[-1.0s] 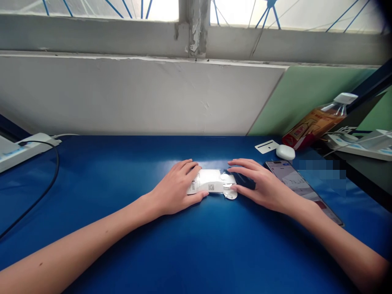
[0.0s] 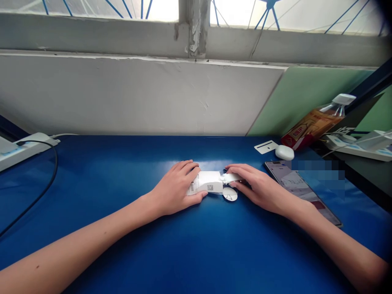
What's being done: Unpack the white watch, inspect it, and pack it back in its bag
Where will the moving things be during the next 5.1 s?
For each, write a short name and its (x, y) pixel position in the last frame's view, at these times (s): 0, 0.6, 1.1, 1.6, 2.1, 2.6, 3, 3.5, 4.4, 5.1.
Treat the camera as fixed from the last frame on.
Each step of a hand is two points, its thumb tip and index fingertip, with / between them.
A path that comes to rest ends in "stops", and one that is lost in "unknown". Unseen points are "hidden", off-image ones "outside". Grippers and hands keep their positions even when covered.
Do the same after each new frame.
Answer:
white wristwatch: (234, 177) (259, 151) (239, 163) (211, 148) (210, 149) (209, 152) (210, 150) (209, 149) (215, 148) (213, 148)
clear plastic bag with white card and round tag: (209, 182) (210, 184) (201, 174) stops
left hand: (206, 194)/(203, 173) (206, 195)/(202, 158) (220, 190)/(226, 190) (221, 177)/(235, 194) (216, 177)/(229, 190) (214, 173)/(230, 185) (213, 175)/(227, 184) (214, 171)/(227, 185) (221, 179)/(236, 191) (218, 175)/(232, 184)
right hand: (234, 183)/(226, 174) (262, 153)/(259, 148) (223, 166)/(233, 158) (216, 133)/(194, 143) (215, 139)/(193, 150) (212, 141)/(192, 150) (216, 137)/(193, 145) (215, 143)/(195, 142) (207, 149)/(194, 144) (217, 140)/(198, 141)

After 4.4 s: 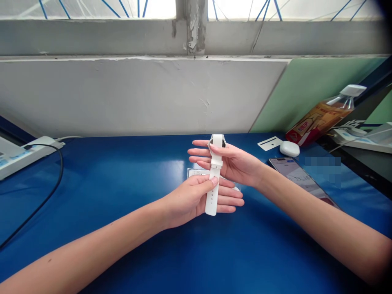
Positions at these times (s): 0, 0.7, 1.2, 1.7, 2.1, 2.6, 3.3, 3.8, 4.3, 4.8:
white wristwatch: (217, 146) (215, 146) (226, 135) (210, 154) (212, 161) (214, 157) (214, 149) (218, 175) (234, 172) (230, 175)
clear plastic bag with white card and round tag: (203, 173) (203, 173) (203, 173) (203, 173) (203, 173) (203, 173) (203, 173) (213, 192) (212, 184) (214, 179)
left hand: (223, 177)/(239, 189) (221, 174)/(235, 183) (203, 154)/(222, 161) (222, 173)/(229, 179) (229, 178)/(241, 190) (220, 172)/(233, 184) (214, 160)/(222, 164) (212, 185)/(220, 170) (213, 196)/(212, 172) (209, 187)/(210, 166)
right hand: (209, 148)/(195, 142) (218, 137)/(199, 140) (227, 122)/(216, 126) (208, 145)/(196, 149) (216, 133)/(192, 148) (233, 119)/(198, 142) (221, 128)/(200, 136) (229, 182)/(223, 175) (246, 168)/(243, 168) (239, 176)/(233, 173)

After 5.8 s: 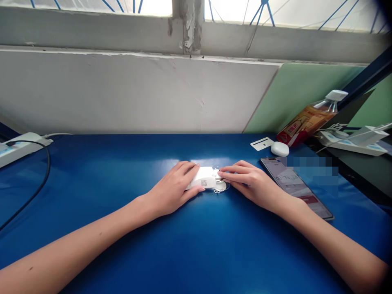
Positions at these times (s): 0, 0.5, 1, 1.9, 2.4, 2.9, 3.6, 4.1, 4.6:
white wristwatch: (217, 177) hidden hidden hidden hidden hidden hidden (221, 178) (226, 177)
clear plastic bag with white card and round tag: (206, 179) (207, 179) (207, 180) (206, 181) (206, 181) (206, 181) (208, 181) (212, 178) (221, 185)
left hand: (204, 189)/(203, 169) (204, 190)/(206, 170) (205, 190)/(207, 172) (205, 201)/(208, 172) (203, 197)/(209, 172) (203, 194)/(209, 173) (202, 192)/(209, 172) (201, 192)/(208, 168) (206, 213)/(205, 159)
right hand: (229, 180)/(217, 176) (232, 179)/(221, 173) (222, 195)/(222, 157) (222, 192)/(214, 179) (224, 194)/(210, 179) (219, 200)/(209, 177) (229, 180)/(217, 171) (236, 176)/(230, 174) (235, 163)/(233, 169)

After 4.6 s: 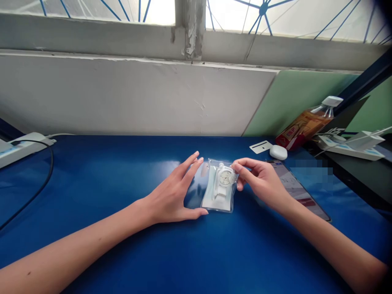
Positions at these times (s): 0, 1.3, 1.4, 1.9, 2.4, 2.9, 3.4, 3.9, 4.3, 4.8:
white wristwatch: (225, 178) (213, 181) (213, 181) (213, 177) (213, 178) (212, 180) (214, 184) (215, 184) (215, 183) hidden
clear plastic bag with white card and round tag: (220, 186) (212, 193) (212, 193) (212, 190) (212, 190) (205, 182) stops
left hand: (205, 213)/(205, 160) (204, 220)/(211, 173) (204, 219)/(210, 172) (204, 214)/(208, 169) (204, 213)/(207, 169) (187, 182)/(202, 172) (200, 193)/(203, 168) (202, 200)/(198, 168) (199, 199)/(201, 169) (195, 185)/(201, 165)
right hand: (233, 164)/(232, 171) (223, 218)/(215, 169) (223, 218)/(215, 169) (224, 214)/(218, 165) (225, 213)/(217, 166) (225, 188)/(228, 189) (225, 199)/(218, 168) (228, 200)/(221, 168) (228, 201)/(220, 166) (228, 185)/(221, 181)

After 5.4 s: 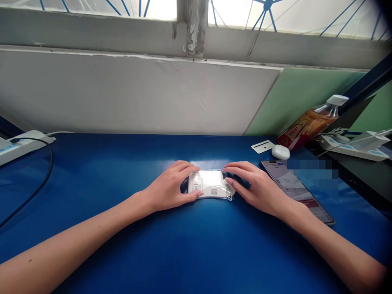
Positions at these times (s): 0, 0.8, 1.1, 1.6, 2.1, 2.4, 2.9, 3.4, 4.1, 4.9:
right hand: (230, 179)/(222, 172) (230, 182)/(222, 176) (231, 180)/(224, 179) (226, 189)/(219, 178) (223, 187)/(218, 181) (224, 186)/(220, 180) (224, 190)/(219, 176) (223, 188)/(220, 181) (229, 185)/(225, 179) (222, 187)/(219, 179)

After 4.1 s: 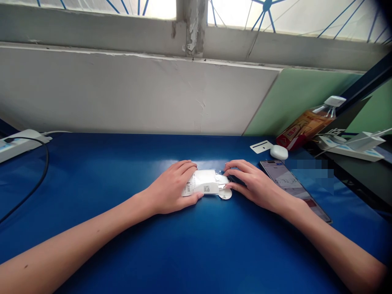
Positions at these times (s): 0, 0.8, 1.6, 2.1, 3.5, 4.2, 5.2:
white wristwatch: (222, 181) (222, 182) (228, 183) (258, 150) (204, 146) (209, 147) (211, 145)
clear plastic bag with white card and round tag: (205, 182) (206, 184) (206, 184) (206, 186) (199, 171) stops
left hand: (201, 195)/(202, 172) (201, 196)/(203, 173) (202, 197)/(203, 168) (201, 198)/(202, 174) (210, 172)/(225, 183) (219, 173)/(231, 187) (213, 170)/(225, 183)
right hand: (228, 185)/(224, 179) (221, 187)/(218, 179) (225, 191)/(220, 181) (253, 157)/(247, 150) (206, 138)/(189, 143) (212, 135)/(188, 144) (214, 131)/(189, 142)

